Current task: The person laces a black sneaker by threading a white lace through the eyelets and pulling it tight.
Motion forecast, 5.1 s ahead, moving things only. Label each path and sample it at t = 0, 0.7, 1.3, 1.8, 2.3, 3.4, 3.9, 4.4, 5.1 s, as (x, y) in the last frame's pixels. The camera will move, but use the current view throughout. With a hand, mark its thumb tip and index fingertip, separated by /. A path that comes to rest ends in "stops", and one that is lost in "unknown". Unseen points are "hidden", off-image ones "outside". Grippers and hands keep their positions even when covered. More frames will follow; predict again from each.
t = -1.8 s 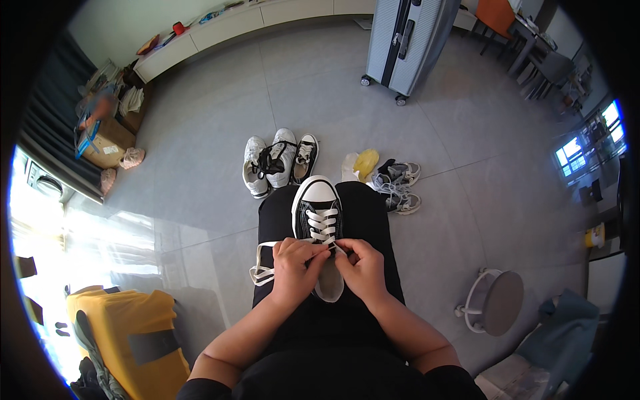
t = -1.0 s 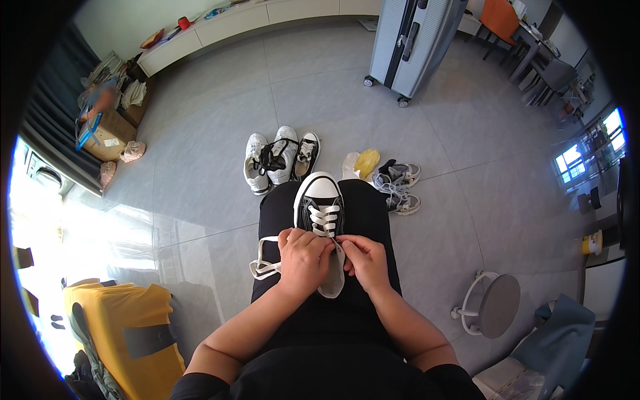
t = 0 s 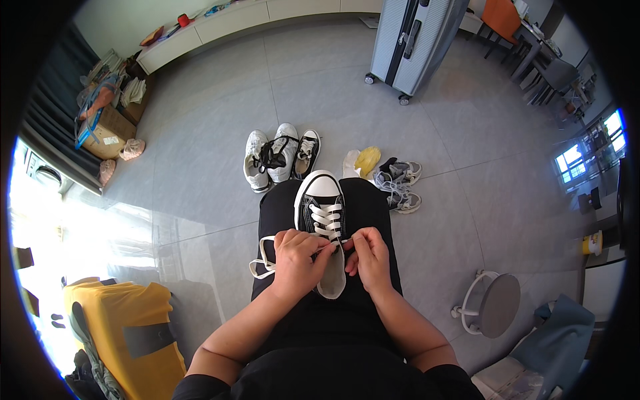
left hand: (330, 247)/(325, 246) (324, 249)/(318, 249) (315, 249)/(307, 250) (294, 245)/(292, 240) (314, 251)/(312, 237) (309, 222)/(310, 218) (317, 235)/(316, 230) (311, 230)/(307, 223) (313, 211)/(309, 206)
right hand: (355, 234)/(352, 239) (362, 231)/(358, 234) (370, 227)/(366, 229) (404, 218)/(399, 208) (359, 242)/(350, 228) (342, 223)/(346, 219) (341, 234)/(345, 228) (342, 228)/(344, 220) (338, 209)/(341, 205)

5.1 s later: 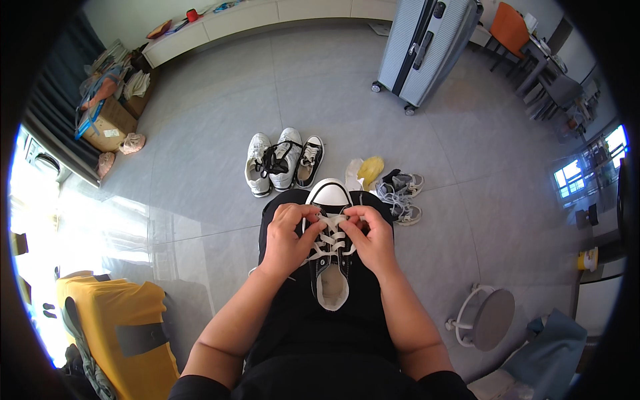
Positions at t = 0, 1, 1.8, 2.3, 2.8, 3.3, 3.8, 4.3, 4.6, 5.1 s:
left hand: (318, 224)/(315, 219) (322, 248)/(319, 243) (313, 262)/(312, 256) (316, 260)/(311, 257) (308, 260)/(304, 261) (310, 241)/(318, 241) (325, 262)/(325, 254) (327, 269)/(318, 269) (320, 270)/(312, 274) (317, 263)/(309, 259)
right hand: (344, 223)/(347, 219) (349, 243)/(351, 239) (349, 256)/(347, 246) (348, 254)/(352, 251) (357, 255)/(360, 251) (408, 231)/(409, 225) (355, 266)/(359, 262) (390, 256)/(395, 258) (409, 248)/(414, 251) (395, 246)/(408, 245)

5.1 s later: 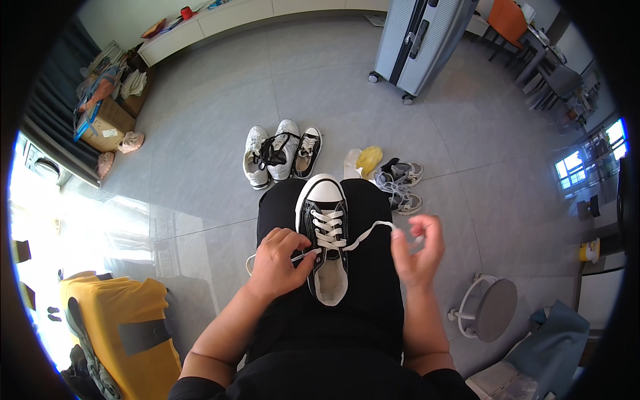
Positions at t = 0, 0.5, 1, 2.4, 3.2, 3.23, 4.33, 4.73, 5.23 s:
left hand: (313, 252)/(306, 248) (308, 262)/(300, 261) (317, 256)/(301, 246) (307, 261)/(310, 254) (185, 227)/(191, 225) (186, 228)/(192, 226) (287, 276)/(287, 271) (307, 263)/(308, 259) (304, 263)/(302, 263)
right hand: (393, 233)/(405, 232) (344, 260)/(353, 256) (368, 233)/(367, 213) (322, 264)/(325, 263) (364, 251)/(358, 238) (362, 254)/(356, 240) (342, 255)/(341, 249) (343, 252)/(345, 250) (334, 260)/(344, 255)

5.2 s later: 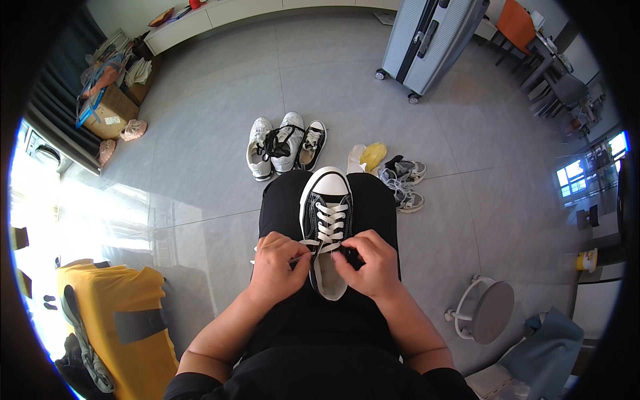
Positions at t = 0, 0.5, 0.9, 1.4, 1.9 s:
white shoelace: (330, 230) (329, 230) (322, 231) (302, 191) (343, 193)
left hand: (307, 256)/(305, 255) (309, 256)/(311, 258) (280, 211)/(292, 202) (283, 144)/(299, 146) (339, 193)/(344, 189)
right hand: (337, 253)/(348, 248) (338, 254)/(343, 250) (332, 250)/(339, 240) (297, 211)/(303, 210) (368, 140)/(356, 140)

